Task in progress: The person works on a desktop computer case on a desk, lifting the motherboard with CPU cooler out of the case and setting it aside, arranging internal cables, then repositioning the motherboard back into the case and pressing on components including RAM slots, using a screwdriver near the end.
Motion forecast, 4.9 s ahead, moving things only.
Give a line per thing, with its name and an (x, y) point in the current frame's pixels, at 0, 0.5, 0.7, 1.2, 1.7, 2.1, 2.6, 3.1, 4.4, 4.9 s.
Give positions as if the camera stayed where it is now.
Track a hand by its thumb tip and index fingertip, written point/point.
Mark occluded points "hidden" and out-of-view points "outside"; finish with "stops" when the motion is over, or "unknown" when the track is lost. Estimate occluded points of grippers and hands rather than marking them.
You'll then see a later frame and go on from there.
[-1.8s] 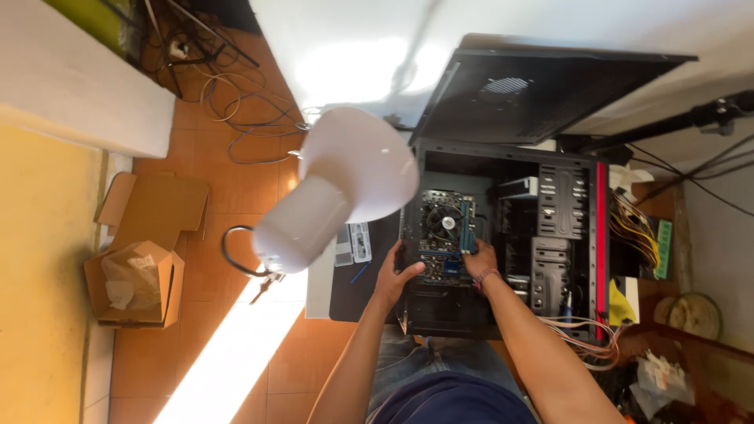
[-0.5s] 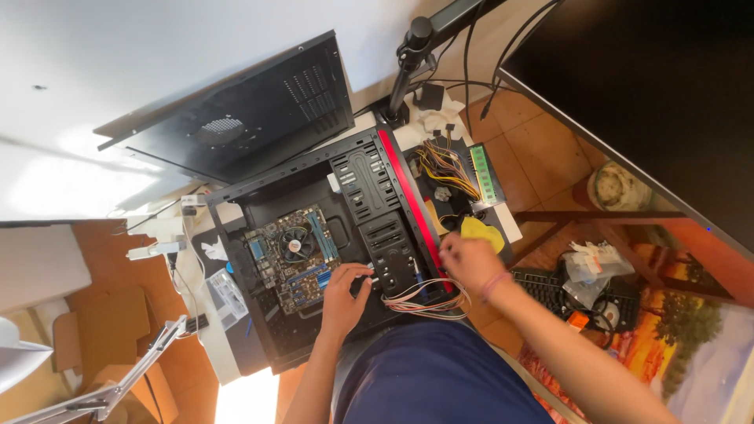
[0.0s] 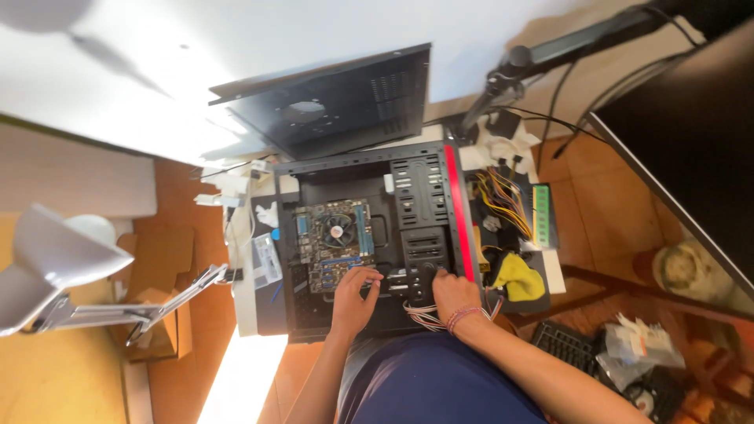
blue-handled screwdriver: hidden hidden hidden hidden (386, 285) (364, 305) (364, 304) (370, 305) (369, 311) (378, 321)
left hand: (377, 281)/(378, 277) (362, 294)/(363, 291) (361, 299)/(362, 294) (344, 310)/(343, 305) (260, 310)/(260, 307) (251, 288)/(248, 284) (260, 272)/(262, 273) (261, 272)/(263, 269) (253, 285)/(249, 283) (316, 301)/(309, 291)
right hand: (446, 291)/(446, 282) (446, 285)/(446, 280) (437, 288)/(440, 274) (424, 272)/(421, 263) (372, 281)/(369, 271) (350, 302)/(350, 292) (350, 300)/(353, 290) (354, 299)/(357, 290) (356, 306)/(355, 297) (371, 298)/(370, 295)

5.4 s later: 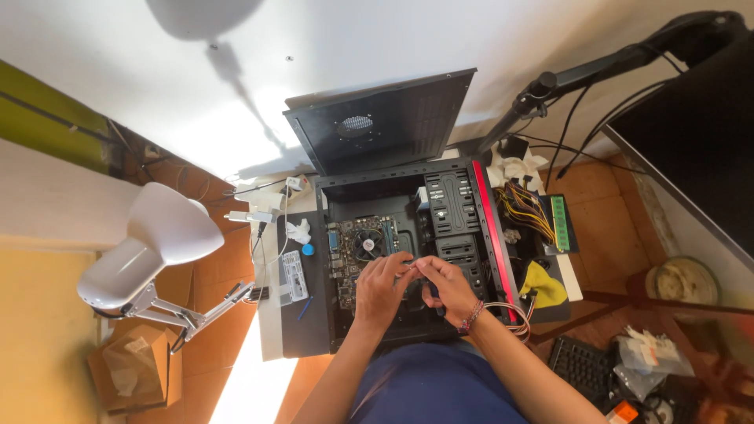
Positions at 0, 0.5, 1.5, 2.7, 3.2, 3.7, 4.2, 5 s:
blue-handled screwdriver: (436, 297) (448, 272) (450, 273) (378, 264) (353, 216) hidden hidden hidden
left hand: (413, 271)/(407, 258) (430, 273)/(419, 255) (395, 261)/(401, 262) (344, 258)/(335, 247) (318, 227)/(306, 215) (311, 225)/(307, 216) stops
right hand: (423, 263)/(413, 271) (430, 269)/(429, 275) (443, 256)/(421, 242) (363, 260)/(361, 263) (344, 217)/(346, 215) (336, 220)/(337, 222) stops

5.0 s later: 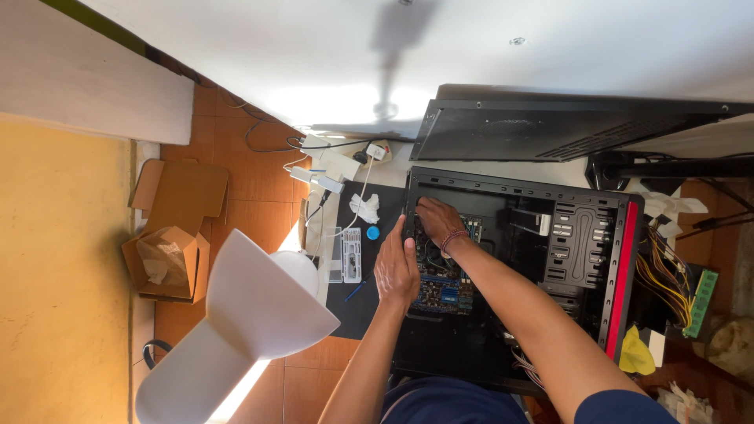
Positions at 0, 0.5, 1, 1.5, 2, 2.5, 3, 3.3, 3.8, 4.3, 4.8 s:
right hand: (422, 216)/(419, 215) (426, 218)/(416, 212) (436, 215)/(425, 194) (433, 216)/(430, 207) (428, 215)/(422, 208) (424, 212)/(425, 209) (427, 213)/(423, 203) (421, 212)/(419, 203) (419, 216)/(423, 208) stops

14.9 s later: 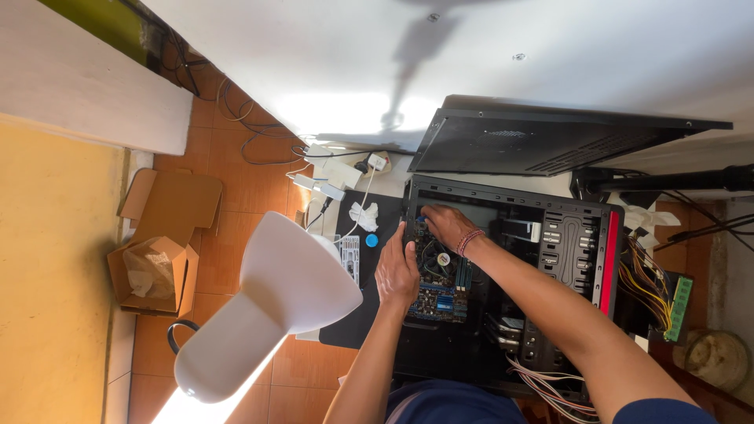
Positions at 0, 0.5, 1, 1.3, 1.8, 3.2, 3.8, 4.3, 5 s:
right hand: (427, 221)/(426, 215) (425, 228)/(423, 222) (416, 221)/(420, 217) (414, 228)/(414, 222) (415, 223)/(421, 219) (418, 222)/(421, 218) (416, 219)/(420, 211) (418, 225)/(419, 218) (413, 220)/(421, 220)

